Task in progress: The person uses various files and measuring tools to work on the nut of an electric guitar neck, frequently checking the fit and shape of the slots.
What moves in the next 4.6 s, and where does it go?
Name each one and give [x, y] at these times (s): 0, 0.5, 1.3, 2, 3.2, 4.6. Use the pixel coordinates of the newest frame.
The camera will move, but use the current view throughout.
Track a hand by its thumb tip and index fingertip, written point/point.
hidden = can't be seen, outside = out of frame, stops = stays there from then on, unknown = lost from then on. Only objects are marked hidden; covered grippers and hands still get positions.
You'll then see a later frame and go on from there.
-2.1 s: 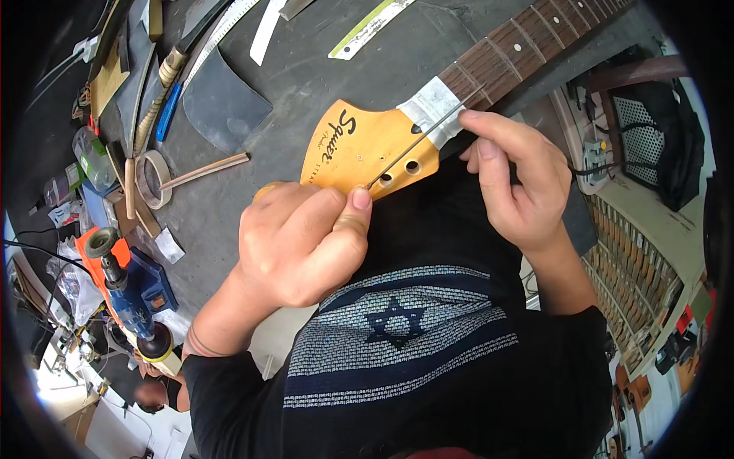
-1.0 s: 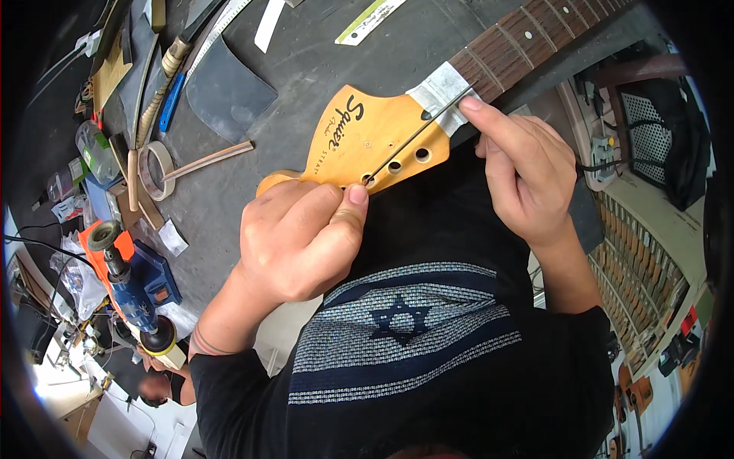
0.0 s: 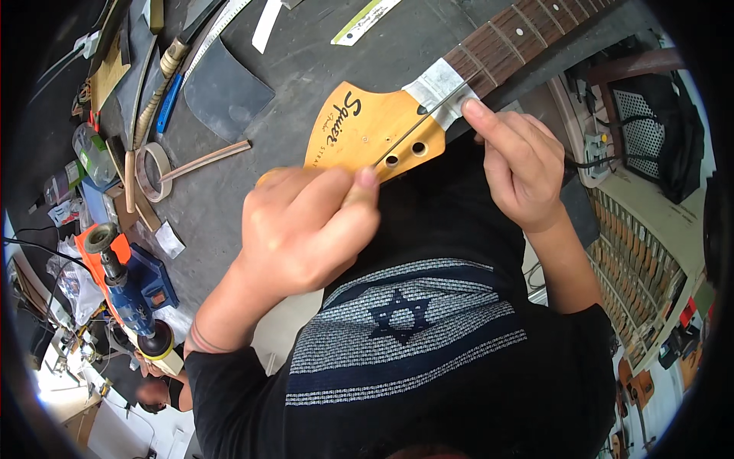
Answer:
red-handled metal nut file: [413, 130] [412, 129] [415, 129] [403, 142] [402, 147] [404, 154]
left hand: [366, 185]/[359, 193] [367, 183]/[357, 192] [368, 188]/[362, 191] [364, 201]/[357, 206] [351, 194]/[354, 201] [358, 203]/[355, 205]
right hand: [488, 137]/[461, 98] [483, 137]/[455, 97] [489, 133]/[464, 97] [488, 131]/[465, 97] [449, 120]/[472, 109] [437, 127]/[450, 118]

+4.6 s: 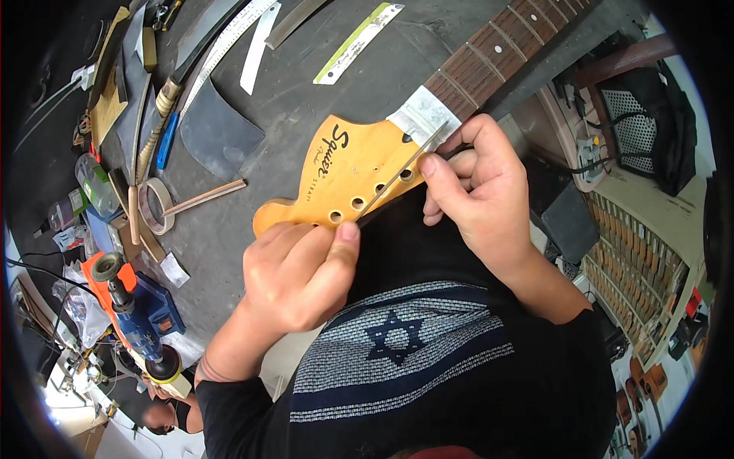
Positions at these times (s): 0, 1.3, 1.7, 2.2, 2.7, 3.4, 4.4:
red-handled metal nut file: [390, 185] [389, 182] [402, 166] [404, 175] [400, 177] [400, 182] [397, 183]
left hand: [349, 234]/[346, 237] [353, 232]/[352, 227] [365, 216]/[356, 225] [362, 222]/[353, 241] [349, 221]/[357, 234] [350, 226]/[357, 243] [352, 221]/[358, 234]

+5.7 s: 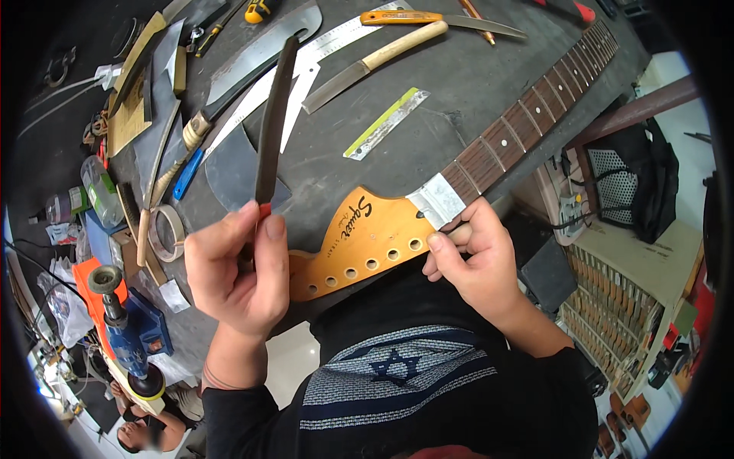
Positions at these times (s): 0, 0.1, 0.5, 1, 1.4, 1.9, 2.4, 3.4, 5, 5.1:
red-handled metal nut file: [271, 149] [292, 143] [242, 151] [333, 144] [323, 159] [311, 165] [209, 152] [182, 157] [183, 170] [161, 159]
left hand: [265, 222]/[241, 213] [282, 221]/[261, 208] [229, 201]/[229, 179] [305, 191]/[311, 176] [286, 191]/[306, 181] [265, 195]/[299, 179] [174, 190]/[197, 168] [187, 227]/[209, 217] [193, 189]/[204, 180] [173, 187]/[187, 178]
right hand: [426, 239]/[437, 222] [430, 237]/[439, 221] [456, 252]/[460, 238] [460, 242]/[455, 234] [461, 241]/[456, 233] [461, 240]/[455, 233] [407, 226]/[407, 207] [361, 216]/[360, 203] [499, 148]/[530, 139] [499, 147]/[533, 142]

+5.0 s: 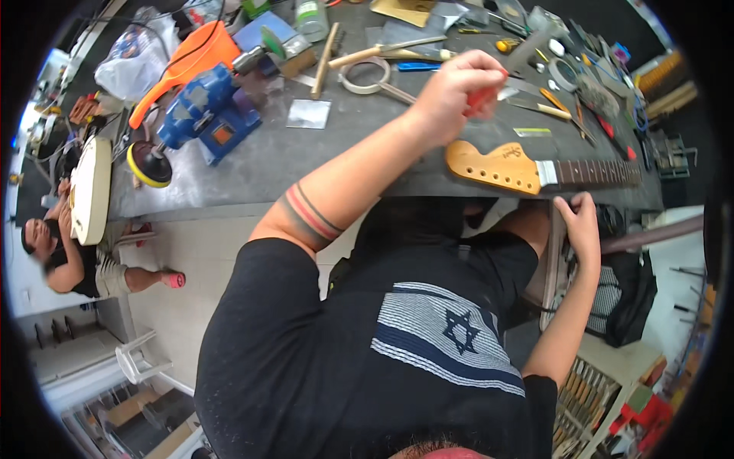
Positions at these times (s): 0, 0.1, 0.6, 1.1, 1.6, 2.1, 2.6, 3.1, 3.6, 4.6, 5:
red-handled metal nut file: [509, 67] [513, 56] [518, 66] [513, 66] [516, 65] [456, 31] [480, 105] [485, 86] [467, 95] [426, 90] [489, 132]
left hand: [504, 75]/[504, 78] [500, 65]/[502, 69] [504, 72]/[508, 79] [496, 72]/[503, 77] [499, 73]/[507, 78] [436, 42]/[440, 43] [456, 118]/[455, 112] [466, 130]/[463, 120] [445, 123]/[438, 119] [415, 115]/[412, 116] [482, 151]/[475, 158]
right hand: [560, 201]/[576, 208] [561, 199]/[578, 208] [557, 201]/[574, 214] [554, 205]/[571, 214] [553, 206]/[571, 215] [553, 204]/[570, 214] [563, 209]/[577, 214] [533, 244]/[538, 238] [432, 197]/[436, 183] [419, 187]/[418, 172] [435, 201]/[434, 187]

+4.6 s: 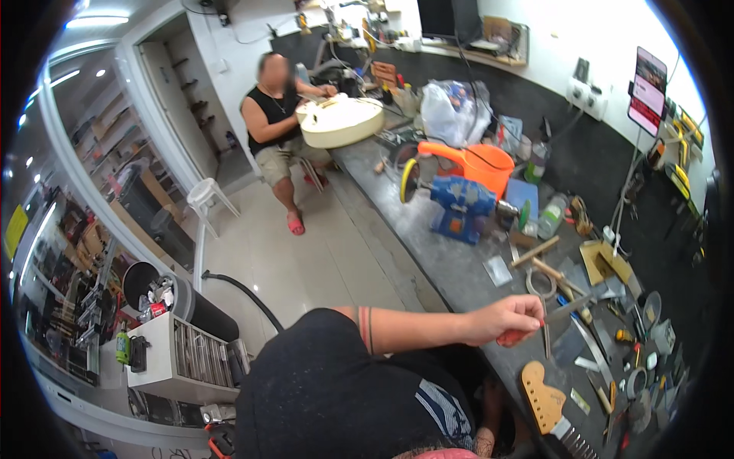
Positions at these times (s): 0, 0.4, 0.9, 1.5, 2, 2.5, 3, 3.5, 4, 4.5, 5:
red-handled metal nut file: [554, 317] [558, 364] [509, 397] [572, 378] [576, 368] [548, 423] [539, 422] [536, 422] stops
left hand: [537, 323]/[536, 323] [545, 369]/[538, 372] [494, 391]/[490, 396] [564, 376]/[559, 374] [570, 374]/[565, 368] [530, 405]/[548, 405] [525, 401]/[539, 408] [523, 399]/[535, 407] [524, 399]/[534, 407] [520, 405]/[526, 406] [521, 405]/[527, 405]
right hand: [485, 378]/[494, 371] [483, 394]/[491, 388] [474, 403]/[481, 397] [519, 451]/[525, 444] outside/[543, 458] [526, 442]/[538, 449] [525, 438]/[547, 443] [531, 436]/[555, 435] [531, 436]/[554, 437] [532, 435]/[538, 442] [532, 434]/[537, 442]

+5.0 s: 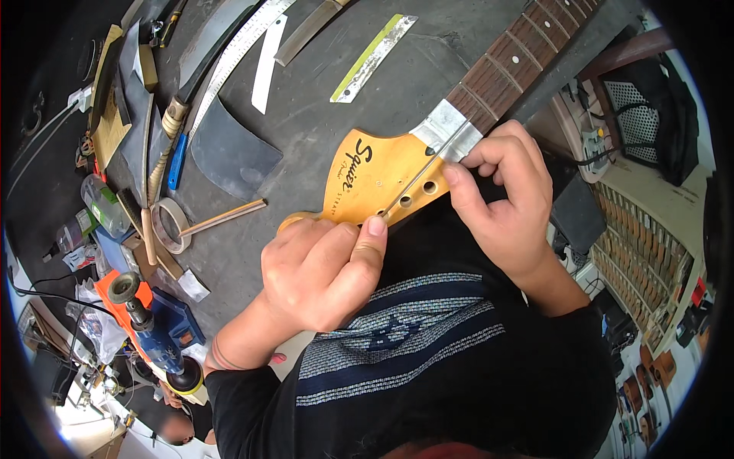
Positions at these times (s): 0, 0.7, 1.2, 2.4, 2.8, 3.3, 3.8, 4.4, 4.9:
red-handled metal nut file: [414, 181] [423, 175] [417, 181] [417, 162] [420, 166] [456, 127] [421, 168] [446, 139] [436, 149]
left hand: [372, 230]/[371, 233] [376, 227]/[374, 231] [367, 227]/[374, 235] [370, 208]/[374, 221] [371, 209]/[375, 222] [391, 192]/[409, 189] [374, 214]/[379, 228] [397, 195]/[398, 206] [385, 202]/[388, 210]
right hand: [444, 169]/[469, 165] [446, 168]/[470, 165] [449, 166]/[474, 164] [447, 165]/[470, 155] [452, 160]/[475, 153] stops

